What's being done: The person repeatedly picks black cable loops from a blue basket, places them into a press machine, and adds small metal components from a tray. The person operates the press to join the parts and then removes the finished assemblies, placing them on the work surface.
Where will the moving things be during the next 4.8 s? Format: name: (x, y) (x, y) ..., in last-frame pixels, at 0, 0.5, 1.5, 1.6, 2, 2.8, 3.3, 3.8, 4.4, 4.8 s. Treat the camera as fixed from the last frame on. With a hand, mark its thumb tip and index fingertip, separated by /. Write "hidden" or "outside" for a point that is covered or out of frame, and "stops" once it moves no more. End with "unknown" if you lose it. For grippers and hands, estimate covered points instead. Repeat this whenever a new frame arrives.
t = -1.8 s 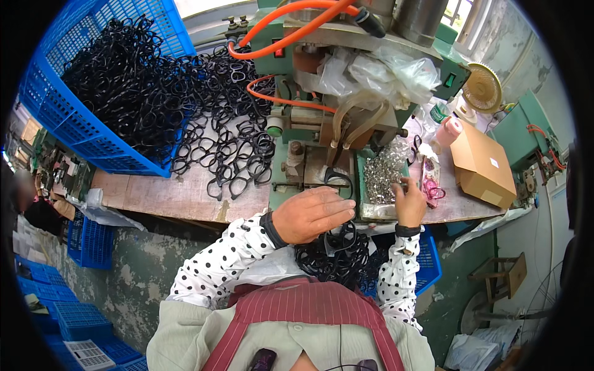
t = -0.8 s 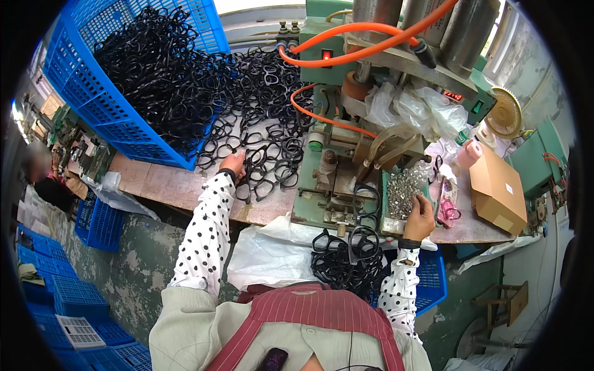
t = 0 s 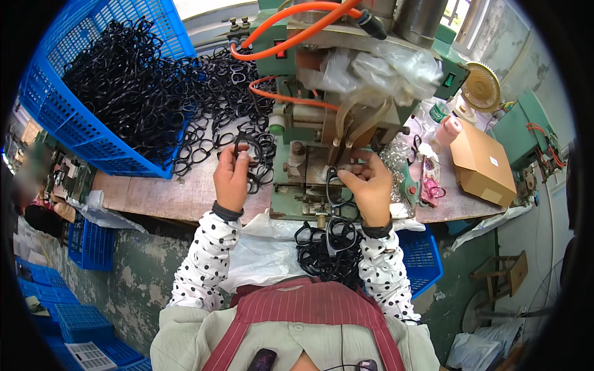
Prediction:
black eyeglass frame: (246, 148) (327, 214) (341, 210) (341, 212) (340, 211) (340, 211) hidden hidden hidden hidden
black eyeglass frame: hidden hidden hidden (231, 156) (231, 154) (251, 151) (284, 172) (294, 135) stops
left hand: (244, 154)/(247, 149) (320, 211)/(331, 200) (334, 218)/(350, 209) (336, 223)/(351, 211) (235, 159)/(226, 155) (247, 160)/(241, 147) (279, 165)/(279, 152) (290, 140)/(285, 135) (290, 140)/(286, 135) (290, 139)/(290, 133)
right hand: (341, 173)/(349, 156) (334, 167)/(356, 144) (390, 180)/(391, 179) (392, 179)/(394, 178) (394, 181)/(395, 180) (363, 171)/(365, 164) (335, 166)/(349, 156) (333, 165)/(347, 158) (330, 165)/(345, 155) (332, 167)/(347, 153)

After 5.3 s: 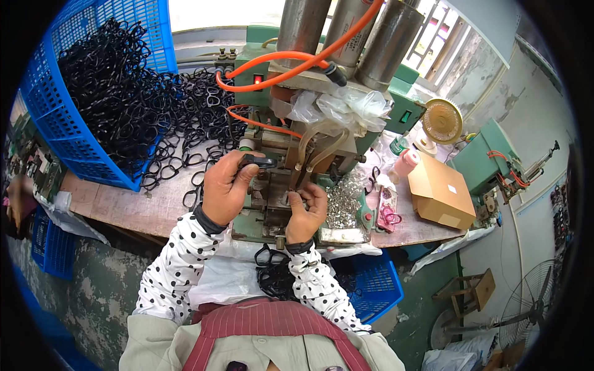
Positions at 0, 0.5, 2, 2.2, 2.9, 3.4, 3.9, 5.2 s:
black eyeglass frame: (259, 161) (258, 163) (301, 233) (301, 233) (301, 233) hidden hidden hidden
black eyeglass frame: hidden hidden hidden hidden (198, 210) (202, 180) (247, 150) (245, 148)
left hand: (255, 165)/(258, 159) (256, 166)/(258, 158) (246, 203)/(254, 196) (226, 187)/(235, 177) (207, 198)/(206, 205) (209, 179)/(211, 182) (247, 157)/(250, 150) (244, 157)/(247, 150)
right hand: (289, 193)/(305, 183) (289, 192)/(305, 182) (348, 209)/(351, 208) (350, 209)/(352, 206) (351, 207)/(352, 202) (324, 195)/(326, 191) (300, 200)/(305, 193) (288, 192)/(314, 172)

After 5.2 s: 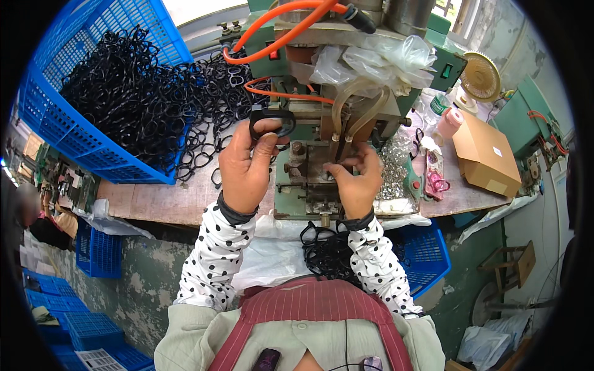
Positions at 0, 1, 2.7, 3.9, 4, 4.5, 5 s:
black eyeglass frame: (273, 123) (343, 210) hidden hidden hidden hidden hidden
black eyeglass frame: hidden hidden (270, 170) (342, 209) stops
left hand: (273, 133)/(276, 126) (334, 217)/(355, 209) (262, 162)/(264, 154) (334, 217)/(355, 206) (333, 217)/(355, 206) (262, 178)/(269, 171) (252, 166)/(258, 162)
right hand: (329, 165)/(355, 140) (385, 181)/(393, 180) (357, 171)/(362, 156) (395, 183)/(402, 179) (390, 185)/(396, 182) (400, 178)/(403, 179) (400, 178)/(399, 174)

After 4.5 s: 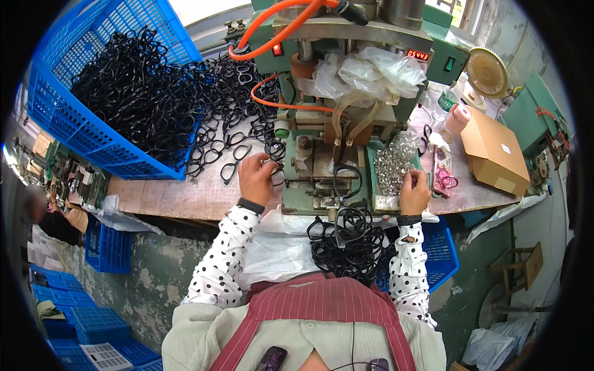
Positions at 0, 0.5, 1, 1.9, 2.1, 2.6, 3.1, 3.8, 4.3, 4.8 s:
black eyeglass frame: hidden (267, 161) (268, 164) (349, 205) (350, 205) (351, 204) (351, 204) hidden hidden hidden
black eyeglass frame: hidden hidden hidden (258, 176) (258, 176) (259, 176) (248, 180) (288, 146) (286, 128) (348, 205)
left hand: (270, 174)/(276, 167) (260, 162)/(266, 158) (262, 159)/(266, 160) (342, 211)/(360, 201) (341, 212)/(359, 202) (279, 182)/(272, 175) (242, 168)/(237, 168) (280, 151)/(278, 140) (292, 142)/(293, 131) (340, 211)/(361, 202)
right hand: (407, 173)/(410, 174) (407, 173)/(406, 169) (364, 167)/(369, 155) (395, 172)/(402, 164) (392, 173)/(397, 169) (400, 172)/(402, 170) (401, 169)/(402, 164) (357, 163)/(367, 147) (345, 157)/(363, 141) (399, 169)/(406, 163)

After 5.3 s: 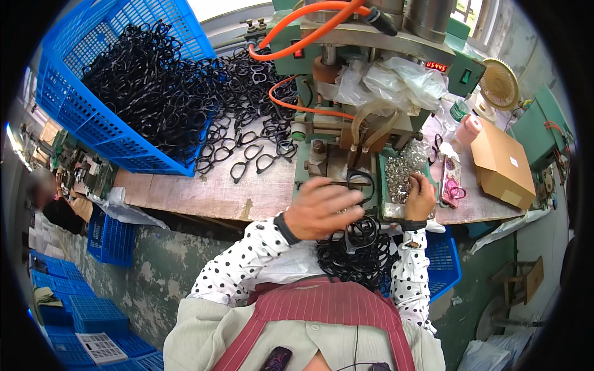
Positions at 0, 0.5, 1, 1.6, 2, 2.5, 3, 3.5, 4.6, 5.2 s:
black eyeglass frame: (245, 161) (242, 163) (242, 142) (332, 206) (358, 211) (362, 208) (362, 208) (362, 208) (362, 208) hidden
black eyeglass frame: hidden hidden hidden hidden hidden hidden hidden hidden (263, 181) (291, 156)
left hand: (338, 213)/(354, 203) (242, 164)/(235, 165) (243, 143)/(230, 129) (329, 200)/(341, 189) (351, 217)/(371, 206) (335, 220)/(349, 196) (274, 77)/(261, 74) (279, 117)/(284, 105) (257, 189)/(260, 179) (292, 152)/(295, 140)
right hand: (412, 177)/(414, 176) (411, 178)/(413, 173) (393, 169)/(392, 162) (353, 164)/(372, 146) (409, 177)/(416, 169) (416, 180)/(419, 179) (427, 199)/(431, 196) (424, 189)/(428, 186) (414, 178)/(415, 175) (362, 172)/(367, 160)

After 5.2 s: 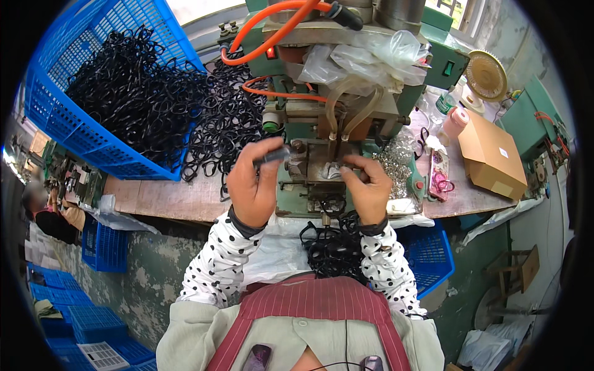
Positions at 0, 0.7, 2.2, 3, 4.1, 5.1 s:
black eyeglass frame: (272, 157) (342, 210) (343, 211) hidden hidden hidden
black eyeglass frame: hidden hidden (203, 168) (333, 214) (342, 211) (345, 210)
left hand: (271, 154)/(274, 142) (334, 216)/(353, 207) (208, 158)/(212, 162) (323, 212)/(338, 205) (335, 216)/(354, 206) (230, 152)/(227, 150)
right hand: (345, 171)/(349, 158) (395, 164)/(405, 154) (374, 170)/(374, 162) (332, 164)/(355, 141) (393, 181)/(399, 179) (389, 174)/(389, 171)

